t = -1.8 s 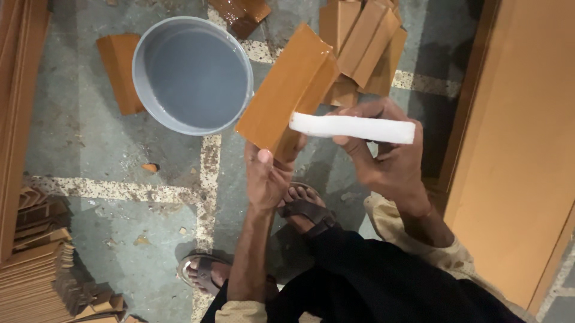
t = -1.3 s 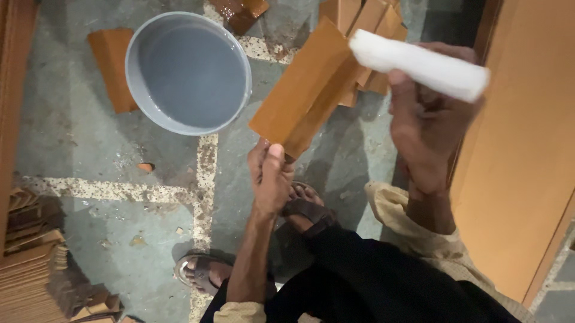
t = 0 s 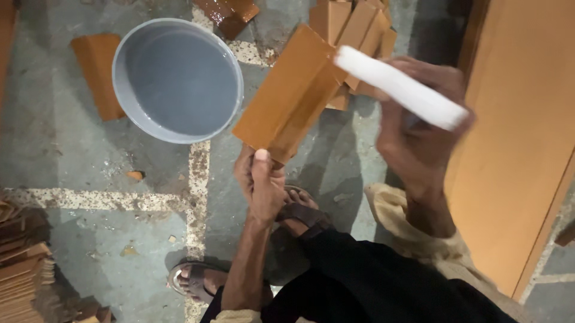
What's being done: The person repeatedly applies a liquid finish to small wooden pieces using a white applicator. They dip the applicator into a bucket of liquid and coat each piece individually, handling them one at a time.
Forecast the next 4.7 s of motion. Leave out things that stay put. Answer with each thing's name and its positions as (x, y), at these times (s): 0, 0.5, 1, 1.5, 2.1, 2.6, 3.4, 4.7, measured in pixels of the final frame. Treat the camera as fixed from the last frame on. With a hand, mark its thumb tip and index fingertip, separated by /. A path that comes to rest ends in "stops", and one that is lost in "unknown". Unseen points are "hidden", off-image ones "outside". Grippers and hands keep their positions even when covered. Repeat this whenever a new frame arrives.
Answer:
white foam applicator: (401, 88) (390, 94) (393, 90) (402, 77) (402, 95) (173, 59) (219, 56) outside
angled brown wooden piece: (289, 94) (287, 96) (288, 94) (291, 91) (235, 85) (27, 155) (81, 126) (137, 89)
left hand: (262, 153)/(270, 131) (265, 154)/(276, 131) (264, 155)/(274, 133) (265, 160)/(273, 138) (216, 164)/(212, 143) (41, 211)/(20, 173) (123, 165)/(114, 171) (186, 155)/(183, 143)
right hand: (386, 87)/(408, 70) (383, 101)/(391, 76) (375, 93)/(387, 74) (384, 77)/(400, 67) (346, 123)/(353, 104) (182, 71)/(176, 54) (223, 53)/(226, 32) outside

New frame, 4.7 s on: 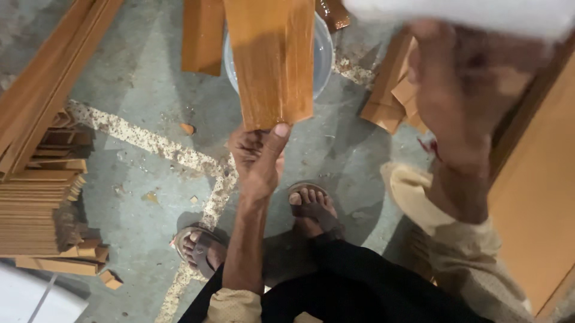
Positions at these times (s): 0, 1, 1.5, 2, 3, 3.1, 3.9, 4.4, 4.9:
white foam applicator: (458, 13) (430, 83) (372, 70) (400, 69) (443, 84) (424, 93) (392, 121) (467, 104) (534, 125)
angled brown wooden piece: (271, 58) (275, 61) (284, 62) (291, 60) (188, 53) (137, 57) (146, 43) stops
left hand: (283, 129)/(284, 118) (256, 119)/(274, 110) (261, 123)/(280, 113) (262, 122)/(279, 118) (175, 109)/(189, 90) (130, 111)/(140, 90) (125, 57)/(132, 61) (129, 95)/(100, 87) (423, 137)/(394, 100)
right hand: (426, 14)/(428, 10) (389, 87)/(388, 72) (370, 67)/(362, 65) (393, 87)/(403, 68) (415, 93)/(423, 88) (404, 99)/(411, 96) (380, 126)/(382, 115) (451, 112)/(450, 117) (532, 135)/(518, 129)

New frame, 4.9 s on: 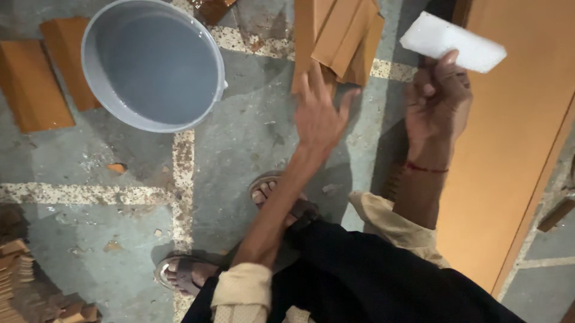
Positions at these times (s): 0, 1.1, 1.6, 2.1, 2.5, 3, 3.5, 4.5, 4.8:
white foam applicator: (453, 42) (144, 61) (178, 43) (281, 47) (324, 134) (379, 103) (333, 109) (318, 157) (339, 75)
angled brown wooden piece: hidden (322, 114) (300, 122) (287, 136) (283, 144) (278, 147) (276, 150) (233, 142) (241, 140)
left hand: (356, 92)/(312, 63) (299, 128)/(301, 108) (278, 116)/(294, 119) (264, 117)/(285, 123) (264, 129)/(284, 126) (259, 135)/(276, 130) (255, 140)/(273, 129) (202, 147)/(226, 134) (208, 147)/(233, 139)
right hand: (453, 54)/(440, 52) (157, 73)/(142, 54) outside/(229, 5) (286, 35)/(281, 27) (311, 138)/(318, 120) (349, 109)/(366, 94) (317, 114)/(331, 103) (313, 167)/(303, 152) (311, 109)/(312, 84)

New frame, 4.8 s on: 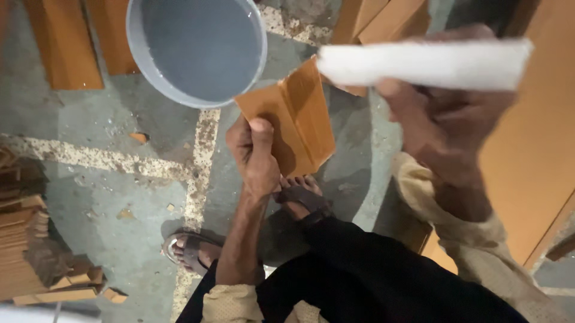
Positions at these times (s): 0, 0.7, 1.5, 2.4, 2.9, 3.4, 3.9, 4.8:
white foam applicator: (422, 65) (367, 109) (355, 155) (346, 151) (360, 88) (211, 24) (310, 7) (373, 82)
angled brown wooden piece: (289, 119) (267, 97) (221, 93) (204, 94) (134, 98) (34, 114) (158, 17) (297, 1)
left hand: (256, 120)/(278, 117) (238, 116)/(252, 124) (175, 117)/(210, 133) (156, 135)/(181, 103) (100, 140)/(126, 103) (20, 170)/(20, 142) (175, 59)/(158, 34) (252, 95)/(282, 62)
right hand: (378, 97)/(388, 70) (359, 127)/(374, 114) (337, 156)/(342, 141) (333, 147)/(345, 130) (335, 106)/(340, 86) (218, 45)/(210, 7) (312, 21)/(320, 26) (345, 81)/(362, 63)

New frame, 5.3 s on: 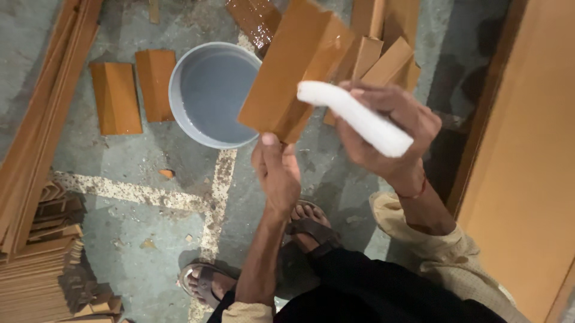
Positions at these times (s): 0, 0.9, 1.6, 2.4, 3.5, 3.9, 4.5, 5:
white foam applicator: (357, 115) (343, 134) (357, 145) (408, 26) (409, 61) (378, 116) (416, 66) (422, 35)
angled brown wooden piece: (295, 72) (282, 84) (292, 77) (313, 68) (325, 59) (323, 60) (327, 61) (330, 62)
left hand: (263, 136)/(292, 125) (261, 151)/(275, 167) (266, 145)/(287, 145) (301, 130)/(308, 116) (301, 114)/(311, 110) (297, 113)/(308, 112) (293, 106)/(303, 103) (301, 111)/(313, 108)
right hand: (337, 103)/(352, 91) (329, 132)/(340, 118) (345, 138)/(354, 124) (382, 46)/(387, 45) (377, 72)/(384, 56) (359, 121)/(366, 107) (386, 74)/(401, 60) (397, 46)/(402, 36)

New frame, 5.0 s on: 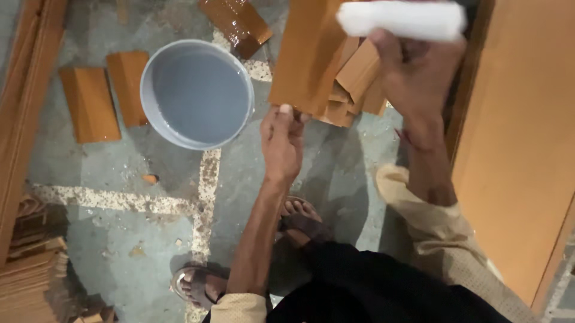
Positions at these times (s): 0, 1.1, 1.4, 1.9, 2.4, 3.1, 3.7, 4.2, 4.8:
white foam applicator: (401, 20) (347, 103) (372, 76) (388, 109) (422, 106) (418, 98) (187, 73) (194, 57) (324, 60)
angled brown wooden piece: (308, 54) (303, 50) (301, 55) (296, 34) (290, 37) stops
angled brown wooden piece: (342, 53) (342, 53) (342, 53) (342, 53) (342, 53) (326, 64) (297, 117) (252, 131) (239, 135)
left hand: (284, 106)/(296, 103) (285, 99)/(298, 99) (283, 98)/(293, 94) (287, 58)/(295, 62) (324, 112)/(301, 114) (324, 100)/(308, 89) (302, 105)/(308, 102) (277, 91)/(304, 82) (274, 101)/(306, 94)
right hand: (375, 33)/(380, 22) (342, 89)/(340, 83) (356, 82)/(364, 78) (371, 111)/(379, 104) (401, 111)/(412, 104) (402, 100)/(411, 92) (197, 85)/(192, 65) (246, 31)/(257, 46) (333, 71)/(329, 63)

